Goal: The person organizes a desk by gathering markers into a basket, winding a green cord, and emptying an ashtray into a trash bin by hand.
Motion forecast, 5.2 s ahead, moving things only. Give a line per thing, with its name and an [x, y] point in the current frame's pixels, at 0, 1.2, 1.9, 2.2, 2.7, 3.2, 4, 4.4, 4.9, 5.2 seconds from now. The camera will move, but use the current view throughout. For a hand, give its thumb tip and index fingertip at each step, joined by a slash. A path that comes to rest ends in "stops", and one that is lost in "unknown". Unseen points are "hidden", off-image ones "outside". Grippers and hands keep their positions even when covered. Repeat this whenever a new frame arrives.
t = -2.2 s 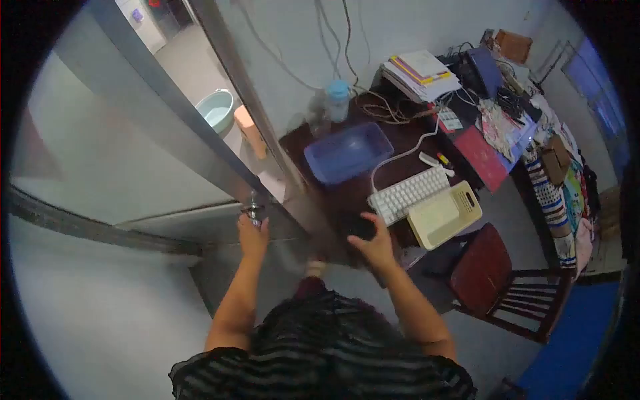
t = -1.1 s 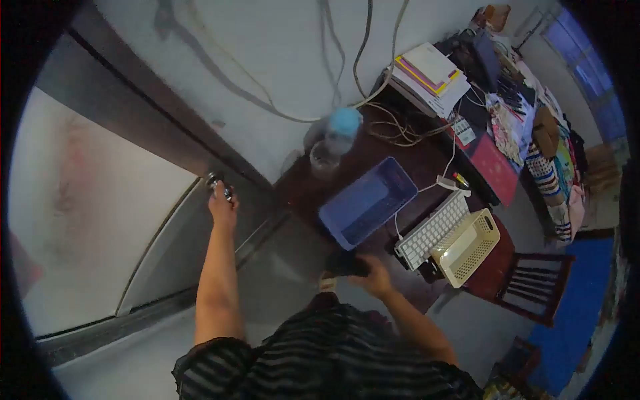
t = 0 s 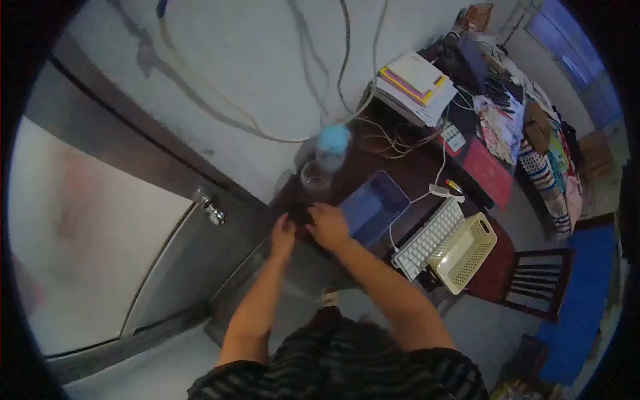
blue plastic basket: [372, 208] [372, 208] [355, 220] [369, 219] [471, 159] [488, 134] [476, 136] [491, 124] [484, 119] [484, 123]
cream plastic basket: [462, 252] [464, 247] [454, 255] [479, 245] [490, 191] [498, 184] [498, 165] stops
key with black fob: hidden hidden hidden hidden hidden hidden hidden [483, 108] [497, 107] [504, 110]
left hand: [292, 223]/[288, 215] [447, 280]/[438, 267] [366, 264]/[362, 257] [389, 268]/[384, 266] [479, 196]/[479, 191] [502, 162]/[500, 149] [493, 155]/[490, 152] [503, 130]/[500, 123] stops
right hand: [310, 226]/[311, 208] [456, 281]/[463, 268] [495, 242]/[495, 240] [521, 232]/[520, 232] [526, 194]/[525, 196] [523, 158]/[521, 153] [516, 144]/[512, 141] [494, 106]/[492, 102] [510, 98]/[507, 97] [517, 101]/[514, 101]

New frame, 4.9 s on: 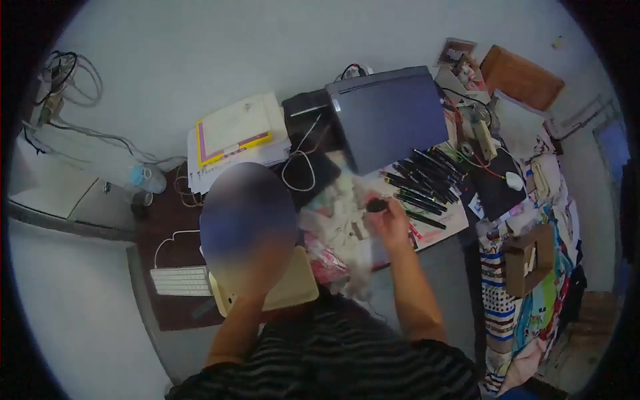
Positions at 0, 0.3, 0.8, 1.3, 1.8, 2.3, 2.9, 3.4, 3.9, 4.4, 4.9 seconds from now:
blue plastic basket: [247, 213] [261, 219] stops
key with black fob: [376, 206] [374, 216] [338, 232] [310, 233] [307, 220] [288, 258] [299, 266] stops
red pen: [412, 229] [412, 229] [412, 229] [412, 229] [412, 229] [412, 229] [412, 229] [412, 229] [394, 214] [383, 227] [337, 219]
black marker: [425, 220] [425, 220] [425, 220] [425, 220] [425, 220] [425, 220] [425, 220] [415, 216] [399, 212] [375, 206] [267, 208]
left hand: [283, 250]/[292, 240] [297, 248]/[307, 238] [313, 254]/[314, 239] [282, 251]/[284, 247] [246, 243]/[244, 239] [228, 253]/[224, 237] [273, 265]/[276, 252] [401, 239]/[399, 235] [398, 219]/[397, 225] [378, 218]/[374, 214] [255, 222]/[253, 214]
right hand: [391, 201]/[383, 197] [393, 213]/[380, 209] [353, 234]/[343, 234] [305, 245]/[310, 239] [289, 230]/[291, 218] [267, 269]/[266, 258] [307, 270]/[307, 263] [426, 230]/[431, 219] [410, 223]/[412, 217] [384, 224]/[380, 213] [283, 218]/[271, 204]

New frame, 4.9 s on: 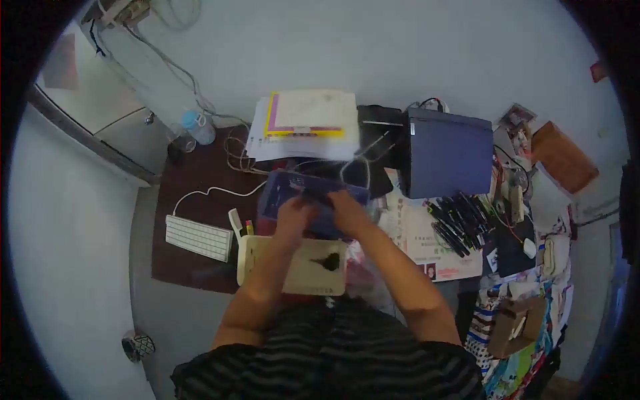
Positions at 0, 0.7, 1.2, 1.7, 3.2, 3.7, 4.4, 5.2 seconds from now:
blue plastic basket: [314, 203] [315, 201] [434, 239] [431, 274] [436, 274] stops
red pen: [384, 229] [329, 198] [447, 283] stops
black marker: [318, 197] hidden hidden [391, 269] [391, 269] hidden hidden hidden
black marker: hidden hidden hidden hidden [441, 269] [427, 271] stops
black marker: hidden hidden hidden hidden [458, 262] [445, 262] hidden hidden
black marker: hidden hidden hidden hidden hidden hidden [440, 223] [447, 246]
black marker: hidden hidden hidden hidden hidden hidden [453, 216] [473, 243]
left hand: [311, 205]/[310, 197] [310, 206]/[308, 192] [438, 267]/[445, 253] [438, 298]/[443, 288] [460, 280]/[448, 276] [441, 286]/[434, 280] [458, 237]/[449, 236] [465, 270]/[458, 263]
right hand: [336, 211]/[330, 194] [353, 190]/[352, 187] [464, 242]/[465, 235] [455, 278]/[454, 272] [467, 280]/[461, 272] [450, 279]/[448, 270] [454, 234]/[455, 231] [480, 259]/[475, 260]

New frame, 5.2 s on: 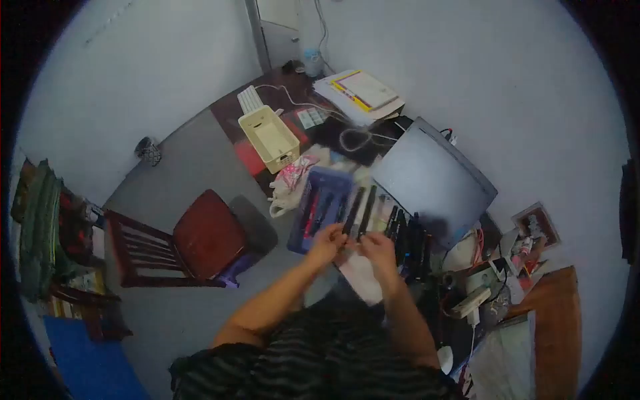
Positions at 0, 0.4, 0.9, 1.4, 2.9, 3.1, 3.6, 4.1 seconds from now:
black marker: [353, 211] [322, 212] [327, 213] [327, 213] hidden hidden hidden hidden
black marker: [367, 212] [335, 213] [339, 216] [339, 216] hidden hidden hidden hidden
black marker: hidden hidden hidden hidden hidden [391, 243] [384, 242] [375, 241]
black marker: hidden hidden hidden hidden hidden [399, 244] [391, 245] [382, 238]
left hand: [343, 236]/[345, 227] [312, 228]/[312, 217] [363, 246]/[371, 237] [385, 246]/[383, 238] [351, 247]/[357, 235] [373, 263]/[377, 253] [379, 265]/[379, 261] [370, 264]/[367, 269]
right hand: [362, 235]/[359, 236] [328, 237]/[329, 236] [387, 249]/[395, 243] [389, 245]/[399, 244] [372, 247]/[379, 243] [383, 265]/[394, 259] [380, 269]/[388, 263] [370, 272]/[376, 266]

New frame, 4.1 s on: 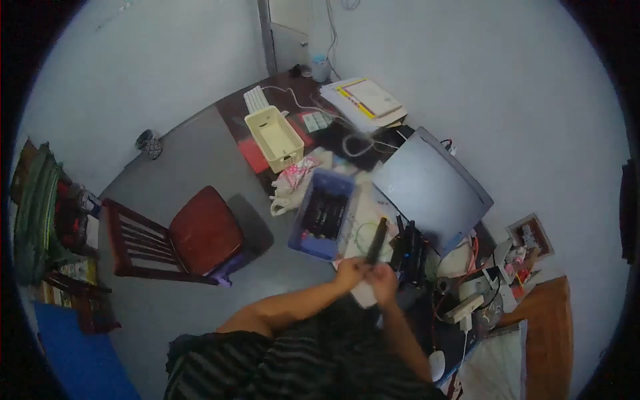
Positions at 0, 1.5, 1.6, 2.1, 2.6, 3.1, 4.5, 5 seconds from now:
black marker: hidden hidden [396, 259] [405, 241] [405, 242] [399, 239] [321, 212] hidden
black marker: hidden hidden hidden [414, 249] [412, 242] [408, 242] [334, 215] hidden
left hand: [368, 266]/[364, 270] [366, 262]/[370, 259] [378, 262]/[381, 259] [406, 253]/[399, 251] [408, 248]/[398, 254] [394, 255]/[394, 259] [313, 229]/[312, 222] [372, 271]/[373, 265]
right hand: [367, 273]/[373, 268] [398, 264]/[403, 261] [406, 267]/[413, 264] [408, 265]/[416, 262] [404, 266]/[411, 264] [401, 264]/[406, 266] [330, 237]/[328, 232] [396, 265]/[398, 261]

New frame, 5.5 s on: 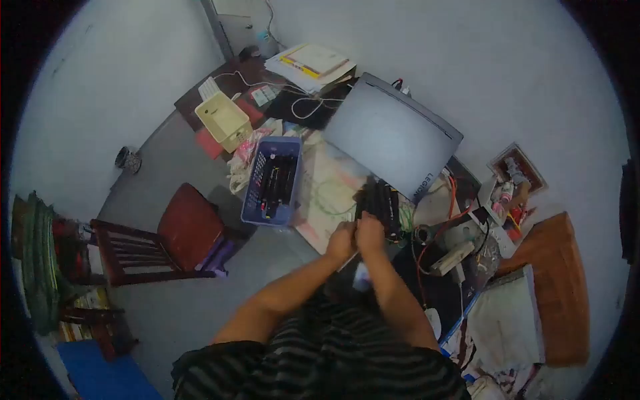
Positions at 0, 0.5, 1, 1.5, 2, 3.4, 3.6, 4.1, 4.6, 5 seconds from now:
black marker: [359, 208] [354, 213] [342, 226] [302, 214] [257, 185] hidden hidden hidden hidden hidden
black marker: [368, 202] [364, 201] [356, 212] [316, 203] [270, 182] hidden hidden hidden hidden hidden
black marker: hidden hidden hidden hidden hidden [361, 203] [356, 210] [331, 195] [263, 175] [268, 172]
pink and white marker: hidden hidden [364, 231] [364, 231] [364, 231] [364, 223] [361, 223] [344, 221] [277, 182] [284, 168]
left hand: [357, 241]/[356, 223] [353, 236]/[345, 230] [340, 251]/[335, 245] [298, 246]/[295, 247] [251, 199]/[249, 200] [360, 229]/[359, 223] [357, 232]/[352, 225] [330, 227]/[326, 224] [261, 198]/[261, 195] [272, 194]/[273, 189]
right hand: [357, 221]/[363, 216] [348, 219]/[360, 221] [343, 236]/[346, 243] [310, 231]/[313, 240] [264, 200]/[268, 206] [366, 233]/[370, 229] [359, 237]/[367, 227] [346, 218]/[343, 216] [277, 198]/[285, 172] [286, 202]/[285, 188]

